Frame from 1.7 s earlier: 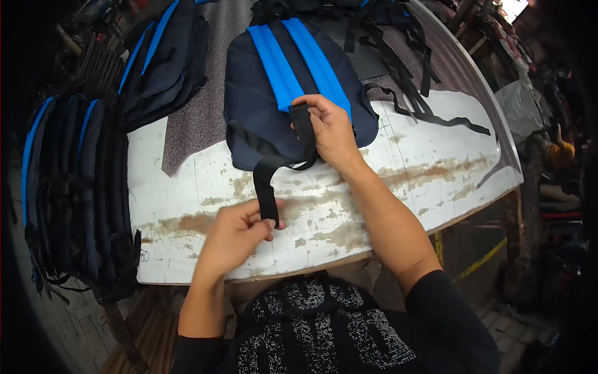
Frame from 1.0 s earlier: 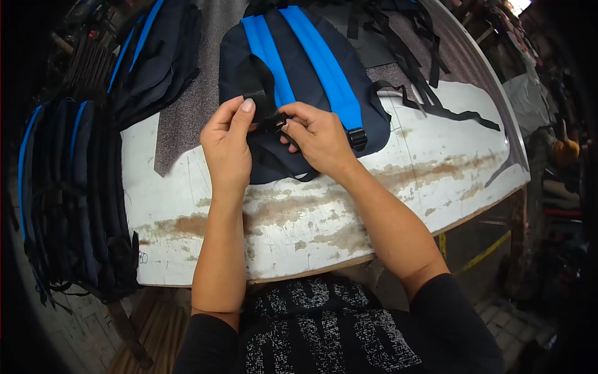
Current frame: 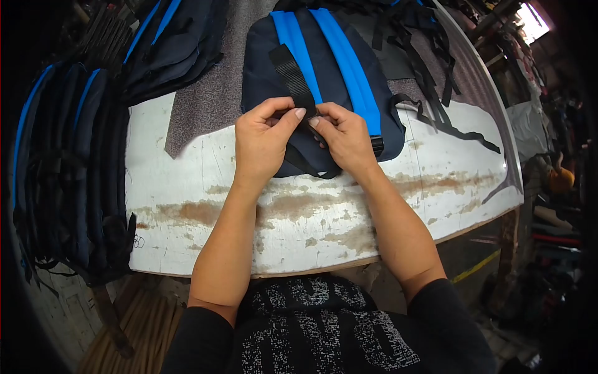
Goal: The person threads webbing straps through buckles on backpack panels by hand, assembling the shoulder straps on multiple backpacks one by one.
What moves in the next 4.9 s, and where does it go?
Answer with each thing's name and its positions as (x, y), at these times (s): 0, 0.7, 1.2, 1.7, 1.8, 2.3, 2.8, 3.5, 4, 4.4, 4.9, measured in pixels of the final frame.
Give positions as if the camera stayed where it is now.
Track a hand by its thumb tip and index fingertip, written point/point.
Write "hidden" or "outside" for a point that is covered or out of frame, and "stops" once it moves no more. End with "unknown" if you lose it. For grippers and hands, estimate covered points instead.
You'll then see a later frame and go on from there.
left hand: (301, 112)/(298, 103) (305, 111)/(301, 102) (296, 115)/(297, 111) (293, 116)/(295, 115) (293, 117)/(293, 116) (315, 122)/(305, 115) (309, 115)/(303, 115) (297, 104)/(298, 102) (299, 107)/(303, 113) (318, 119)/(307, 109) (329, 140)/(289, 95)
right hand: (310, 120)/(308, 114) (311, 119)/(307, 113) (309, 120)/(307, 115) (312, 118)/(309, 114) (312, 119)/(308, 115) (314, 115)/(309, 112) (312, 117)/(311, 115) (313, 118)/(312, 116) (313, 120)/(312, 116) (316, 116)/(313, 116) (324, 108)/(320, 109)

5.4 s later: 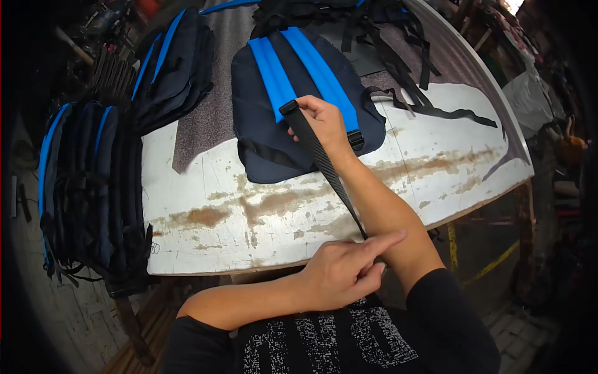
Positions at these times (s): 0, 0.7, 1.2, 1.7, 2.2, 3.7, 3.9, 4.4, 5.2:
navy backpack panel with blue shoulder straps: (304, 105) (302, 107) (306, 108) (305, 113) (299, 111) (299, 117) stops
left hand: (381, 269)/(402, 226) (266, 166)/(245, 134) (263, 174)/(258, 151) (271, 185)/(266, 160) (265, 184)/(259, 162) (94, 349)/(71, 350) unknown
right hand: (293, 107)/(287, 108) (395, 64)/(391, 64) (401, 67)/(393, 79) outside outside unknown

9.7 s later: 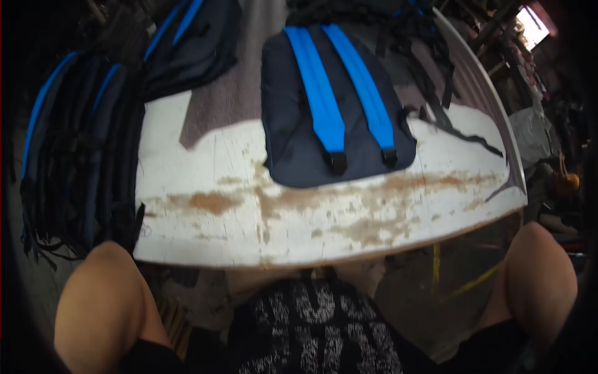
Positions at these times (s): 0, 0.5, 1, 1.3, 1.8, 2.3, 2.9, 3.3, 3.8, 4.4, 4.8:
navy backpack panel with blue shoulder straps: (335, 108) (335, 108) (332, 97) (318, 115) (324, 114) (322, 114) (335, 107) (305, 90) (301, 82) stops

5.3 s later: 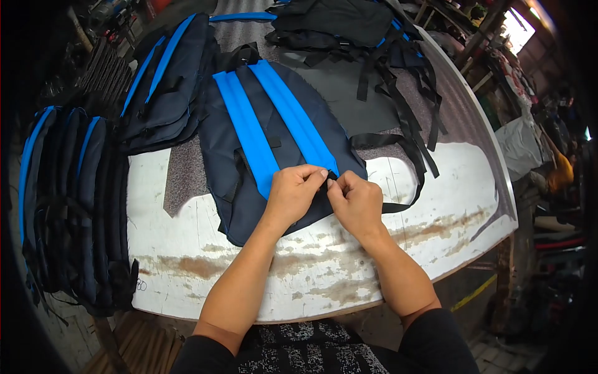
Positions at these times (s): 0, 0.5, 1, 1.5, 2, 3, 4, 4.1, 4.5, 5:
navy backpack panel with blue shoulder straps: (278, 148) (280, 149) (280, 149) (279, 149) (279, 150) (292, 155) (285, 155) (283, 154) (276, 155) (278, 155)
left hand: (322, 172)/(324, 175) (323, 181)/(327, 174) (322, 180)/(326, 167) (319, 179)/(321, 160) (317, 180)/(320, 159) (287, 144)/(287, 156) (291, 175)/(265, 149) (292, 177)/(262, 149) (296, 180)/(268, 150) (293, 179)/(273, 154)
right hand: (330, 183)/(339, 192) (339, 187)/(344, 196) (335, 186)/(341, 193) (319, 195)/(335, 174) (318, 190)/(334, 177) (325, 187)/(342, 174) (320, 195)/(310, 184) (320, 192)/(311, 183) (318, 190)/(315, 182) (318, 189)/(316, 183)

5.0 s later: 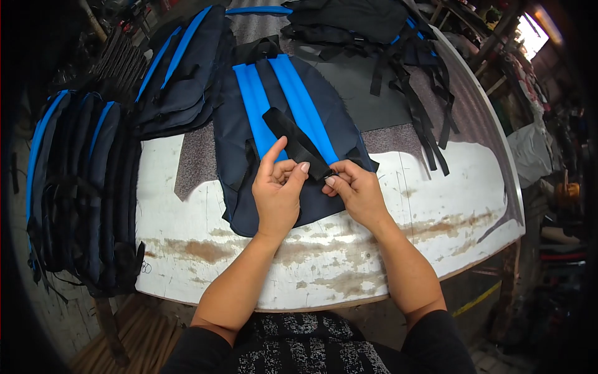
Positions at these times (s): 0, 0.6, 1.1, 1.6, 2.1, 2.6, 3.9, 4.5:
navy backpack panel with blue shoulder straps: (290, 142) (290, 142) (290, 142) (289, 142) (290, 142) (292, 143) (305, 152) (281, 142)
left hand: (304, 166)/(285, 141) (309, 169)/(296, 145) (314, 173)/(306, 149) (314, 176)/(311, 156) (323, 185)/(322, 167) (321, 180)/(319, 165) (391, 276)/(396, 266) (348, 210)/(342, 207)
right hand: (328, 178)/(327, 172) (327, 178)/(326, 170) (327, 179)/(325, 172) (326, 179)/(324, 173) (332, 175)/(329, 171) (331, 174)/(328, 171) (359, 164)/(357, 149) unknown

